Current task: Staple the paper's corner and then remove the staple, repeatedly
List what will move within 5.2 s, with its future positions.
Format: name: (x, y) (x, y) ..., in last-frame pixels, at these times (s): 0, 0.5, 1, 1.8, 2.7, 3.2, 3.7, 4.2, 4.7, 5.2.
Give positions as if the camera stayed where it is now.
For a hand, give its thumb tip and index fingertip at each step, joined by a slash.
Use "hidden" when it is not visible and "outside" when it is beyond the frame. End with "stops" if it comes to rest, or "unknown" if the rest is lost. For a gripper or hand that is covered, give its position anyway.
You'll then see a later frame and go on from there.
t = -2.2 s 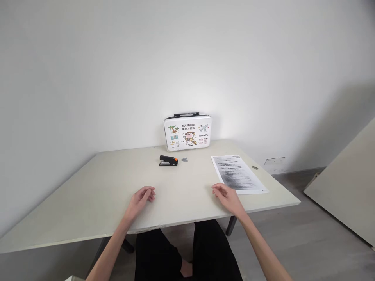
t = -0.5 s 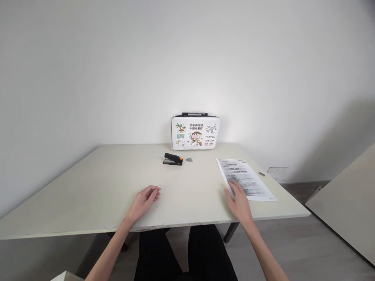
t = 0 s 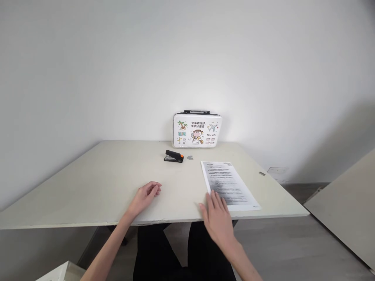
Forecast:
printed paper sheets: (227, 184) (180, 192) (173, 193) (179, 188) (179, 188) (179, 188) (179, 188) (179, 188) (177, 188) (166, 190)
black stapler with orange button: (174, 157) (174, 157) (174, 157) (174, 157) (204, 163) (229, 185) (224, 185) stops
left hand: (159, 186)/(161, 189) (158, 187)/(161, 189) (161, 192)/(162, 191) (170, 160)/(171, 155) (204, 163)/(202, 159) (228, 187)/(227, 182) (216, 191)/(212, 185) (214, 190)/(208, 188) (201, 191)/(199, 178) (191, 174)/(191, 169)
right hand: (200, 206)/(205, 194) (178, 206)/(176, 190) (194, 205)/(189, 199) (212, 185)/(209, 190) (227, 175)/(224, 174) (237, 174)/(232, 175) (235, 175)/(228, 177) (235, 175)/(229, 183) stops

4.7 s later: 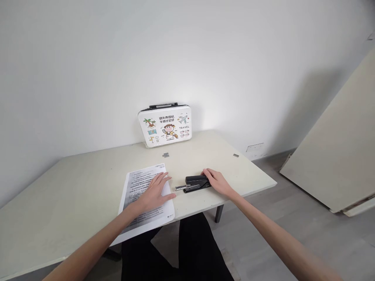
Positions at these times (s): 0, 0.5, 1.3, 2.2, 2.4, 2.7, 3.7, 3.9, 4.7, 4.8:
printed paper sheets: (145, 200) (137, 203) stops
small strip of staples: (166, 156) (166, 156) (166, 155) (169, 163) (172, 169) (171, 176) (179, 187) (178, 187) (180, 196) (183, 197)
left hand: (174, 195)/(172, 180) (163, 179)/(165, 173) (164, 159)/(167, 157) (169, 164)/(169, 166) (170, 170)/(170, 172) (169, 176)/(172, 177) (182, 188)/(182, 188) (181, 187)/(181, 188) (180, 200)/(180, 198) (183, 202)/(183, 199)
right hand: (205, 170)/(202, 179) (205, 170)/(202, 179) (206, 168)/(203, 178) (205, 169)/(202, 179) (205, 169)/(203, 179) (205, 170)/(203, 179) (205, 170)/(203, 179) (205, 170)/(203, 179) (204, 171)/(208, 182) (204, 171)/(209, 182)

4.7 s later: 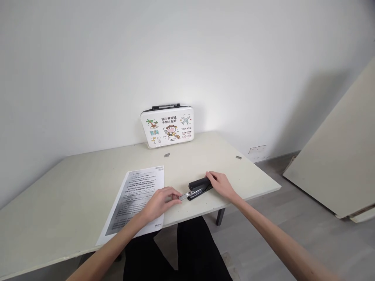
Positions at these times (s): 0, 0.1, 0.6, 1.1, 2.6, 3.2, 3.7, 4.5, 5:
printed paper sheets: (136, 201) (136, 201) (136, 201) (136, 201) (147, 238) (163, 240) (164, 242) stops
left hand: (182, 201)/(182, 199) (185, 203)/(185, 200) (196, 201)/(192, 196) (198, 201)/(188, 198) (162, 184)/(163, 183) (166, 190)/(167, 187) (178, 213)/(182, 201) (187, 221)/(190, 202) (186, 221)/(190, 203)
right hand: (207, 172)/(211, 183) (207, 172)/(212, 183) (207, 173)/(213, 183) (207, 173)/(212, 183) (199, 192)/(199, 188) (198, 191)/(202, 188) (200, 180)/(201, 183) (182, 175)/(182, 180) (183, 175)/(183, 180)

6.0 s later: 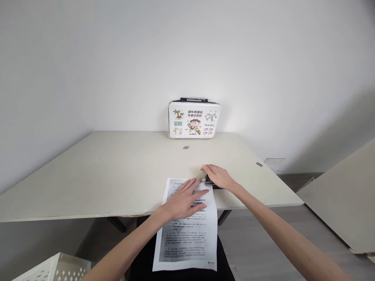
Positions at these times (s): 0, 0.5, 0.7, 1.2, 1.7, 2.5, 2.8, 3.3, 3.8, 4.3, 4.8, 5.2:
printed paper sheets: (188, 221) (188, 221) (188, 221) (188, 221) (188, 221) (188, 221) (188, 221) (188, 221) (188, 221) (188, 221) (188, 221) (183, 215)
right hand: (205, 166)/(202, 172) (205, 166)/(202, 172) (205, 166)/(202, 173) (205, 167)/(202, 173) (204, 170)/(202, 174) (204, 170)/(202, 174) (205, 166)/(203, 172) (204, 167)/(203, 174) (203, 172)/(200, 172) (200, 175)/(198, 171) (208, 170)/(204, 174) (226, 184)/(228, 178)

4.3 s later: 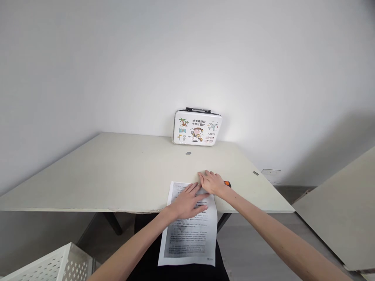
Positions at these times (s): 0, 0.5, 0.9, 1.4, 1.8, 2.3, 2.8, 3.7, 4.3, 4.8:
printed paper sheets: (190, 222) (190, 222) (184, 215) (171, 197) (196, 191) (235, 178) (238, 177) stops
black stapler with orange button: (218, 186) (219, 185) (224, 184) (226, 183) (234, 177) (239, 176) (231, 174) (195, 182) stops
left hand: (208, 209)/(211, 195) (208, 207)/(211, 194) (200, 199)/(203, 189) (169, 195)/(176, 182) (186, 195)/(193, 183) (224, 179)/(223, 175) (178, 185)/(179, 179) (189, 185)/(186, 182) (188, 185)/(184, 185) (187, 185)/(184, 185)
right hand: (203, 178)/(200, 175) (210, 173)/(206, 177) (226, 188)/(228, 183) (228, 185)/(230, 183) (237, 179)/(238, 178) (241, 179)/(241, 179) (234, 177)/(234, 175) (208, 176)/(201, 178) stops

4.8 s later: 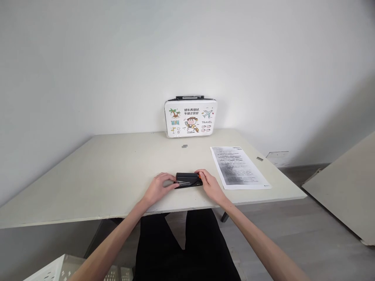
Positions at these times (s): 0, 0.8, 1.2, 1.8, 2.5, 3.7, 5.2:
black stapler with orange button: (189, 180) (187, 180) (188, 180) (189, 182) (190, 183) (180, 168) (171, 144)
left hand: (179, 184)/(176, 184) (171, 188)/(170, 182) (163, 178)/(166, 175) (166, 174)/(177, 171) (169, 175)/(178, 172) (169, 179)/(168, 171) (155, 172)/(157, 173)
right hand: (200, 172)/(195, 175) (196, 175)/(193, 176) (193, 184)/(194, 179) (202, 184)/(189, 184) (201, 186)/(191, 187) (182, 171)/(185, 167) (263, 161)/(260, 160)

